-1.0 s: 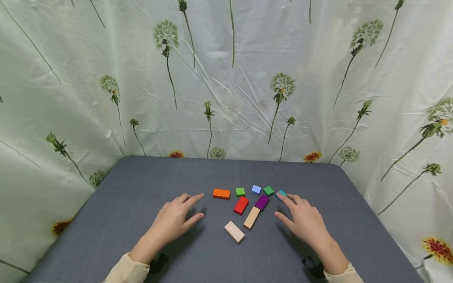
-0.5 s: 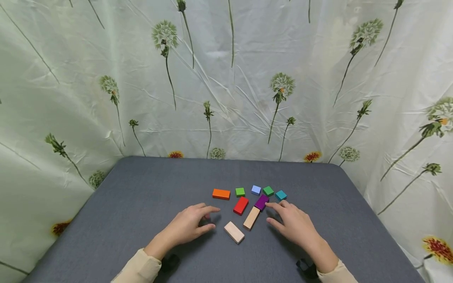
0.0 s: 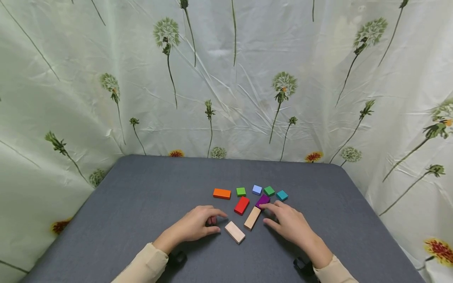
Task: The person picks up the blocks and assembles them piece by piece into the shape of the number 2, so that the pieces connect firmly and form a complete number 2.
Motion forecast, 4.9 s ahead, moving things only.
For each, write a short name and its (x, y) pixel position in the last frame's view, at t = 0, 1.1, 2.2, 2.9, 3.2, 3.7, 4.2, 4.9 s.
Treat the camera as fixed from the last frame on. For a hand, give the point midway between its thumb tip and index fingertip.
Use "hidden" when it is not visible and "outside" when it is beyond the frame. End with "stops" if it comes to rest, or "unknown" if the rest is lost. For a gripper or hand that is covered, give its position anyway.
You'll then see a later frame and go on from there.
long tan wooden block: (252, 218) (252, 218) (252, 219) (252, 221) (252, 222) (253, 224) (257, 228) (259, 231)
left hand: (222, 226) (224, 229) (227, 230) (225, 231) (225, 232) (224, 233) (222, 236) (218, 239)
right hand: (261, 217) (256, 216) (256, 216) (258, 219) (259, 220) (260, 223) (265, 229) (267, 235)

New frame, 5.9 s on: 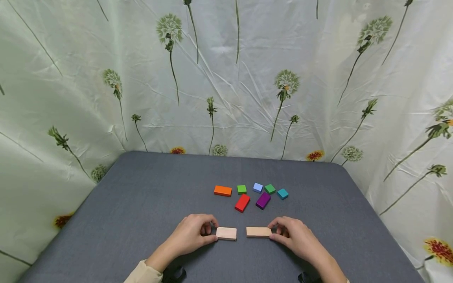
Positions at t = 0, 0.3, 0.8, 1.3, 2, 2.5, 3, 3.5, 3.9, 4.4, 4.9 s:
long tan wooden block: (258, 232) (256, 233) (253, 235) (251, 236) stops
right hand: (268, 236) (266, 238) (261, 240) (260, 241) (260, 242) (260, 244) (260, 244) (259, 245) (260, 244) (261, 241) (263, 228)

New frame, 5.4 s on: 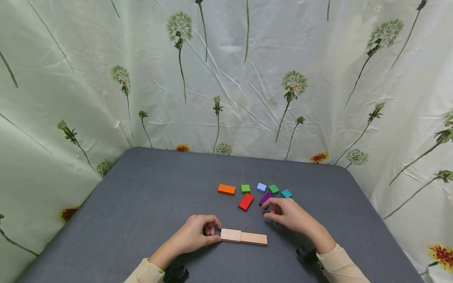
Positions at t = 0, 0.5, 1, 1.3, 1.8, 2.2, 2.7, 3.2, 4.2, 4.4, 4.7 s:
right hand: (262, 215) (257, 206) (254, 202) (252, 202) (251, 201) (250, 200) (250, 201) (247, 199) (246, 203) stops

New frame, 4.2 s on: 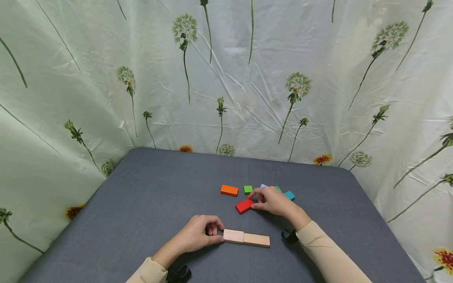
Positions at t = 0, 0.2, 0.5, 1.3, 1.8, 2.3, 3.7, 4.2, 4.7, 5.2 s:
red rectangular block: (245, 206) (244, 206) (245, 206) (241, 209) (239, 211) (236, 212) (230, 220) stops
right hand: (248, 204) (249, 205) (250, 205) (246, 207) (244, 209) (241, 211) (235, 217) stops

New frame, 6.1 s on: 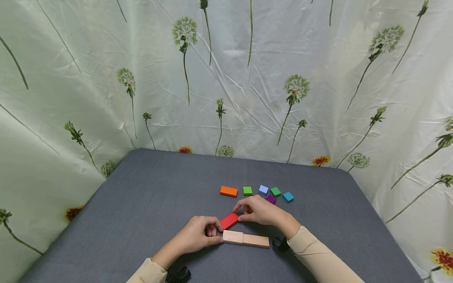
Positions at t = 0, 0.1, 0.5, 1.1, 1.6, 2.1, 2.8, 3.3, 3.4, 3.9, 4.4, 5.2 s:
left hand: (221, 240) (221, 240) (221, 240) (220, 237) (220, 234) (221, 232) stops
right hand: (234, 218) (234, 218) (234, 218) (237, 217) (242, 214) (246, 209) (241, 201) (235, 196) stops

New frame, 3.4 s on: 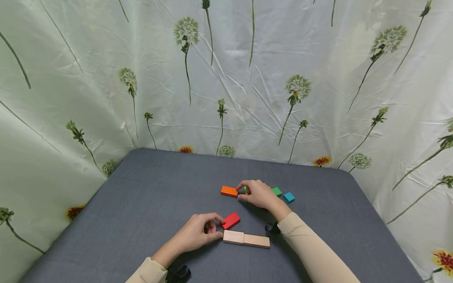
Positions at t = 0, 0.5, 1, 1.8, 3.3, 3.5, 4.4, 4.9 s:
orange rectangular block: (229, 191) (230, 191) (229, 191) (231, 192) (239, 197) (241, 198) (243, 201) (243, 203)
right hand: (235, 196) (234, 195) (233, 194) (235, 195) (244, 198) (245, 199) stops

